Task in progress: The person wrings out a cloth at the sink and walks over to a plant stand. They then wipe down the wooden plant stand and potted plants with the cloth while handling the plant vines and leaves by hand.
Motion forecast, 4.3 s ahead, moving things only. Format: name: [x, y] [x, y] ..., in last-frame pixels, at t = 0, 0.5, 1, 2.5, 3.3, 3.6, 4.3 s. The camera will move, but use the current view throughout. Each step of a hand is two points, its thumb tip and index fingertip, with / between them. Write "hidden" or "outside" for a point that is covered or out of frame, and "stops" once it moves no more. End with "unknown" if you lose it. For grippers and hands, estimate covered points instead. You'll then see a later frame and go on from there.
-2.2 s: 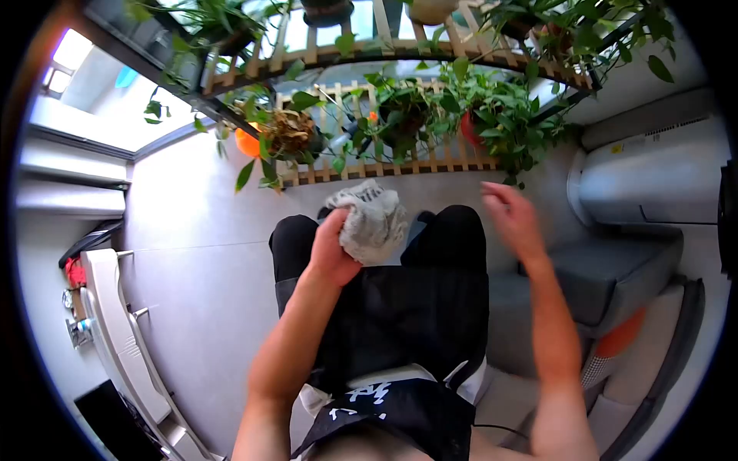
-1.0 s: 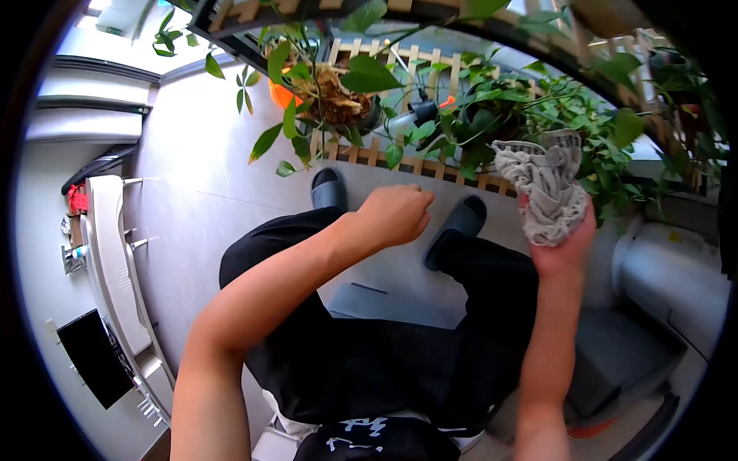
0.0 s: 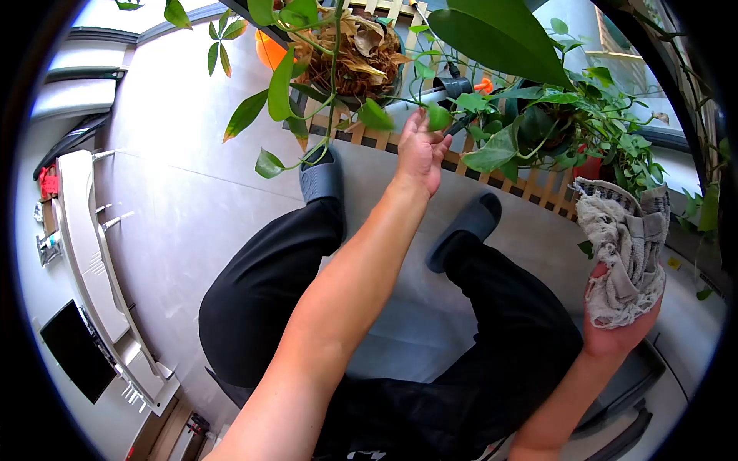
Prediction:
grey cleaning cloth: [623, 251] [621, 250] [622, 249] [565, 322] [576, 289] [587, 296] [591, 273]
left hand: [441, 128]/[425, 105] [428, 128]/[416, 112] [433, 128]/[421, 109] [476, 190]/[473, 170] [472, 237]/[471, 227] [459, 238]/[456, 229] [338, 233]/[350, 207]
right hand: [654, 261]/[644, 229] [656, 259]/[643, 227] [656, 264]/[644, 231] [602, 303]/[565, 289] [617, 277]/[597, 221] [631, 275]/[605, 233] [617, 260]/[600, 250]

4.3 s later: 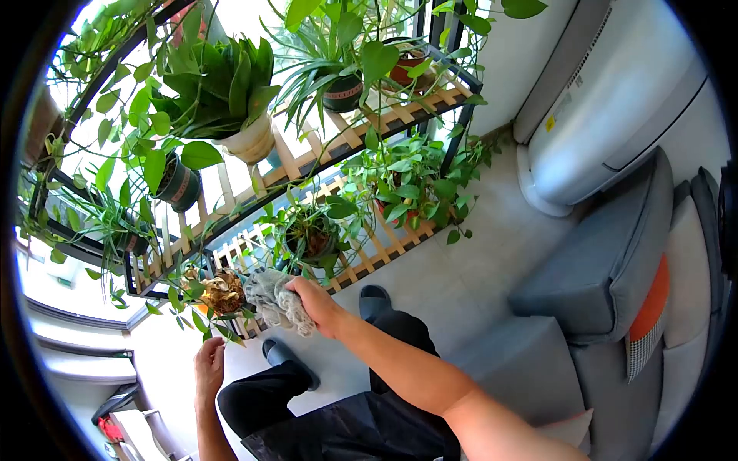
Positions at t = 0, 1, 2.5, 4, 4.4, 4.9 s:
grey cleaning cloth: [274, 300] [294, 301] [319, 296] [503, 257] [503, 213] [508, 134]
left hand: [219, 345]/[221, 339] [276, 457]/[278, 454] outside [228, 377]/[225, 369] [355, 283]/[360, 277] [460, 129]/[457, 112]
right hand: [287, 282]/[276, 289] [299, 278]/[289, 285] [309, 273]/[293, 275] [522, 251]/[508, 239] [523, 209]/[508, 198] [514, 125]/[513, 117]

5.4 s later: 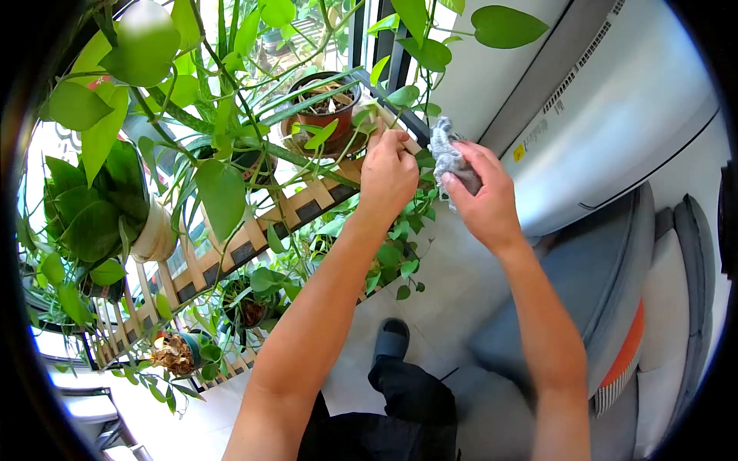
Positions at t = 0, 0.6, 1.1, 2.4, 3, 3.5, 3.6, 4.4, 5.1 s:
grey cleaning cloth: [451, 159] [384, 106] [397, 114] [488, 105] [450, 101] [382, 51] [377, 54] [367, 63] [368, 70]
left hand: [404, 149]/[406, 135] [390, 152]/[388, 124] [384, 152]/[382, 122] [386, 176]/[385, 146] [410, 307]/[421, 295] stops
right hand: [453, 172]/[460, 141] [399, 122]/[401, 102] [406, 129]/[409, 108] [496, 88]/[489, 92] [429, 79]/[434, 70] [411, 51]/[408, 48] [405, 53]/[402, 50] [372, 58]/[376, 51] [366, 62]/[370, 56]

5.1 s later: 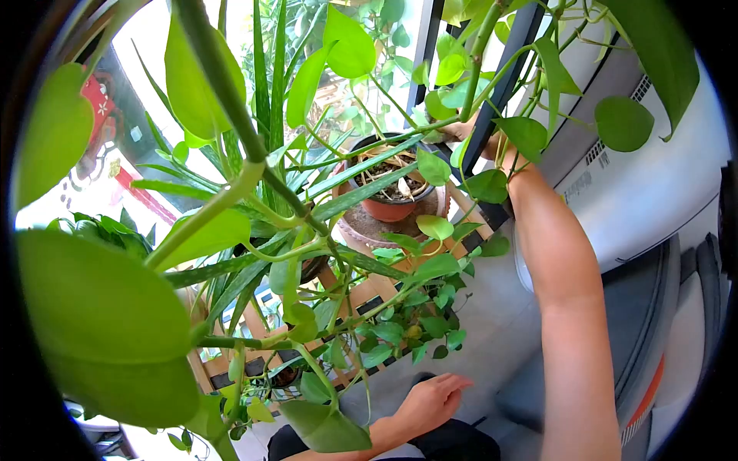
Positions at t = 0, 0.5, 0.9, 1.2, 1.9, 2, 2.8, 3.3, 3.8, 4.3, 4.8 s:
grey cleaning cloth: [434, 129] [437, 119] [440, 112] [432, 125] [524, 197] [527, 200] [477, 233] [462, 229] [461, 255] [442, 280] [457, 279]
right hand: [434, 120]/[435, 110] [493, 114]/[479, 110] [434, 118]/[439, 98] [445, 136]/[448, 126] [509, 174]/[513, 169] [518, 170]/[518, 166] [486, 237]/[499, 210] [465, 245]/[461, 222] [463, 252]/[463, 226] [457, 285]/[445, 258] [477, 290]/[463, 264]

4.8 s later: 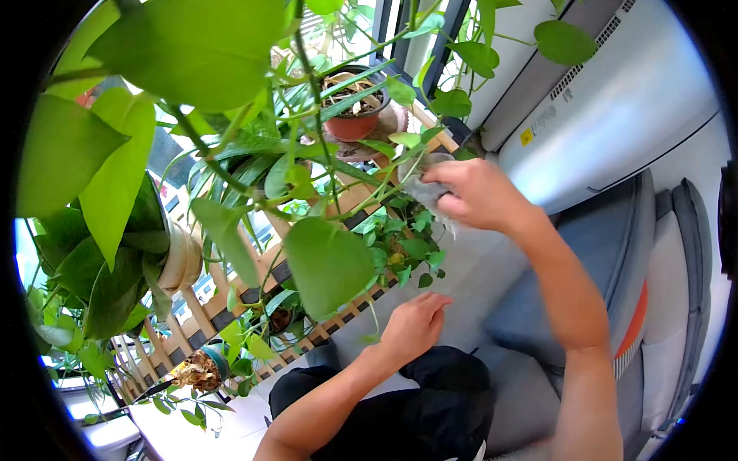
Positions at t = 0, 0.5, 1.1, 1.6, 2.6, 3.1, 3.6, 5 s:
grey cleaning cloth: [426, 183] [442, 197] [440, 190] [446, 199] [416, 175] [408, 246] [356, 235] [378, 228]
left hand: [439, 307]/[447, 299] [439, 311]/[448, 303] [441, 309]/[448, 303] [441, 311]/[447, 304] [416, 356]/[422, 348] [422, 354]/[429, 346] [427, 360]/[433, 350] [425, 365]/[428, 356]
right hand: [445, 192]/[430, 170] [472, 198]/[450, 177] [462, 185]/[451, 160] [468, 187]/[457, 161] [420, 172]/[426, 146] [420, 232]/[419, 216] [361, 218]/[361, 197] [388, 230]/[373, 192]

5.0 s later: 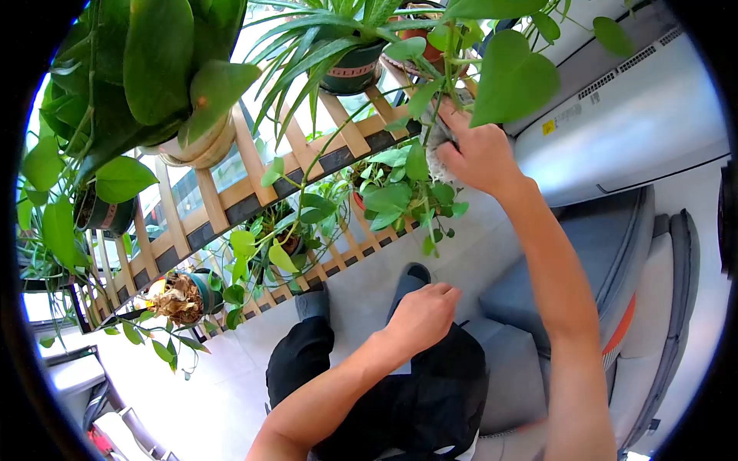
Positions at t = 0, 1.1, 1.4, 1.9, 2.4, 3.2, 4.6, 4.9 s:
grey cleaning cloth: [439, 141] [402, 143] [411, 154] [411, 146] [386, 201] [357, 170] [349, 145] [347, 150]
left hand: [450, 304]/[454, 295] [444, 307]/[445, 302] [442, 307]/[443, 302] [441, 307]/[441, 303] [438, 310]/[440, 304] [433, 300]/[433, 297] [424, 298]/[426, 292] [334, 218]/[336, 203]
right hand: [449, 143]/[441, 106] [412, 151]/[409, 111] [425, 167]/[416, 125] [422, 164]/[411, 121] [407, 193]/[400, 159] [375, 161]/[370, 117] [354, 138]/[368, 104] [366, 128]/[376, 105]

